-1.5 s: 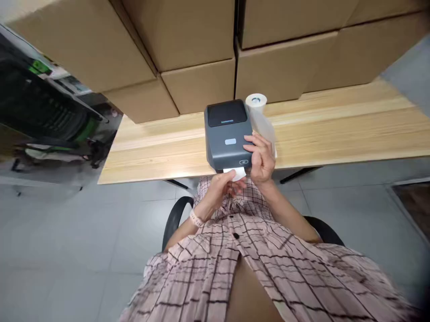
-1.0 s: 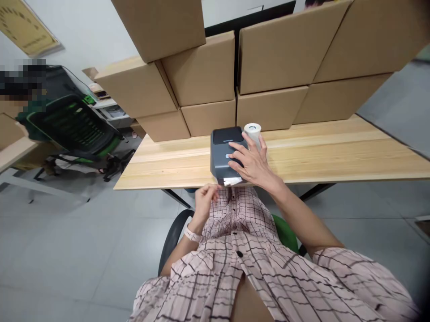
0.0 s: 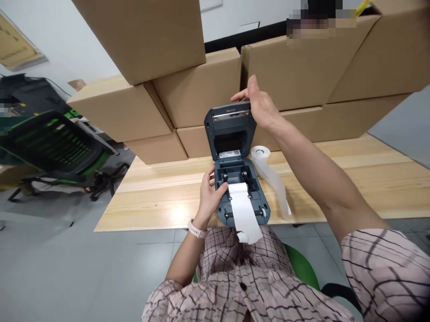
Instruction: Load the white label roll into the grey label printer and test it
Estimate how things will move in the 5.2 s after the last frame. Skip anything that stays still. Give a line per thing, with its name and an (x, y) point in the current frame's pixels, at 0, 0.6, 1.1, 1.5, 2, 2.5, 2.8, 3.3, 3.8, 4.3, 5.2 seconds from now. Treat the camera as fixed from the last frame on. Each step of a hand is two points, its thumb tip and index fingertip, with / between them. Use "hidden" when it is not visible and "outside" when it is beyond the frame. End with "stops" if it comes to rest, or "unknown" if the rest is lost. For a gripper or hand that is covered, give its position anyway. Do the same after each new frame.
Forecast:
large white label roll: (260, 158) (260, 158) (260, 158) (260, 158) (260, 157) (247, 171) (237, 180) (234, 181) (235, 180) (235, 180) (247, 240)
small white paper roll with black core: (238, 191) (237, 189) (356, 190) (288, 176) (282, 178) stops
left hand: (227, 183)/(217, 168) (224, 185)/(220, 166) (222, 188)/(219, 164) (220, 188)/(219, 162) (222, 186)/(216, 163) (222, 185)/(217, 166) (221, 185)/(217, 166) (220, 186)/(218, 168) (220, 186)/(218, 169) (220, 186)/(218, 170) (236, 216)/(213, 190)
right hand: (250, 77)/(230, 104) (230, 184)/(232, 190) (351, 191)/(330, 174) (284, 179)/(284, 173) (268, 165)/(260, 146) unknown

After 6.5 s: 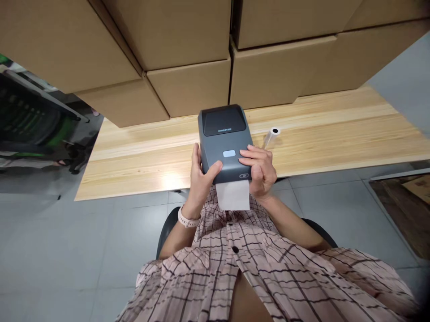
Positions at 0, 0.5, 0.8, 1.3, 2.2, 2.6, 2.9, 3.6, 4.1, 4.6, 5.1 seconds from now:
grey label printer: (225, 143) (226, 143) (226, 144) (225, 145) (227, 142) (224, 124) stops
large white label roll: (233, 195) (233, 195) (234, 198) (233, 193) (233, 193) (233, 193) (233, 193) (223, 139) (241, 121) (268, 96) (254, 110)
left hand: (220, 161)/(197, 141) (212, 181)/(199, 166) (231, 195)/(230, 203) (208, 185)/(212, 198) (203, 176)/(201, 151) (194, 131)/(191, 119) (209, 142)/(200, 131) (206, 148)/(204, 134) stops
right hand: (256, 167)/(236, 162) (254, 163)/(238, 163) (252, 163)/(238, 163) (230, 159)/(229, 160) (262, 166)/(253, 135) (267, 56)/(248, 40) outside/(237, 0) (218, 146)/(212, 133) (237, 141)/(212, 114) (265, 99)/(268, 68) (249, 116)/(253, 93)

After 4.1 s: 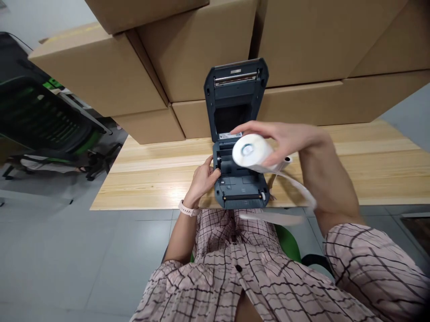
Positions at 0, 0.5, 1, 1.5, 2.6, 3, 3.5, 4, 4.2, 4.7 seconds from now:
large white label roll: (255, 153) (280, 129) (266, 138) stops
small white paper roll with black core: (286, 162) (286, 162) (286, 162) (285, 162) (234, 175) (235, 175) (236, 174) stops
right hand: (250, 169)/(227, 141) (277, 130)/(280, 104) (261, 142)/(265, 122) (281, 169)/(278, 161) (241, 180)/(229, 182) (241, 187)/(229, 181) (238, 205)/(225, 191) (238, 208)/(229, 194) (239, 209)/(229, 196) (239, 214)/(230, 201)

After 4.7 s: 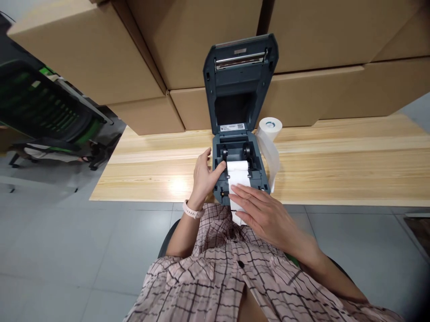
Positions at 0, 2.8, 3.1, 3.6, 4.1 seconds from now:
grey label printer: (237, 140) (236, 159) stops
small white paper roll with black core: (237, 168) (239, 205) (239, 205) (238, 208) (237, 198)
left hand: (224, 163)/(213, 148) (223, 181)/(214, 163) (227, 201)/(235, 211) (241, 203)/(237, 216) (199, 170)/(203, 158)
right hand: (237, 211)/(227, 197) (253, 172)/(266, 143) (255, 179)/(241, 162) (245, 177)/(233, 172) (278, 181)/(267, 144)

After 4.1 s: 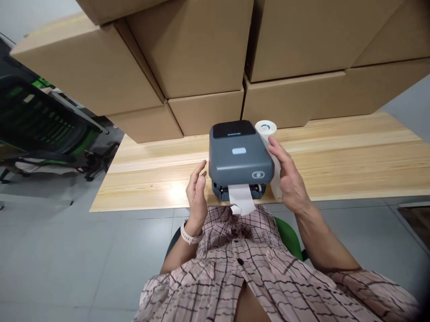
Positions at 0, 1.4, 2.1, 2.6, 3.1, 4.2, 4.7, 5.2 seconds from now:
grey label printer: (239, 159) (235, 140) stops
large white label roll: (265, 133) (265, 133) (265, 133) (265, 133) (278, 126) (232, 156) stops
small white paper roll with black core: (241, 199) (235, 167) (310, 152) (290, 154) stops
left hand: (202, 174)/(205, 162) (223, 162)/(213, 147) (220, 162)/(214, 147) (218, 165)/(214, 142) (217, 164)/(212, 142) (216, 163)/(214, 147) (216, 163)/(215, 148) (226, 170)/(213, 152)
right hand: (279, 180)/(266, 146) (228, 162)/(222, 165) (309, 153)/(307, 139) (284, 144)/(277, 121) (277, 127)/(263, 116) (234, 192)/(225, 177) (228, 202)/(222, 184) (237, 208)/(225, 192)

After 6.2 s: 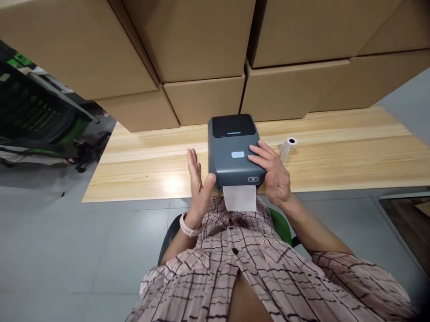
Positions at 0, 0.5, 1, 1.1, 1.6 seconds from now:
left hand: (212, 172)/(190, 148) (220, 171)/(202, 150) (219, 196)/(215, 193) (231, 203)/(226, 206) (200, 182)/(205, 196)
right hand: (263, 171)/(242, 153) (255, 180)/(239, 167) (263, 181)/(245, 168) (261, 180)/(244, 168) (235, 175)/(233, 166)

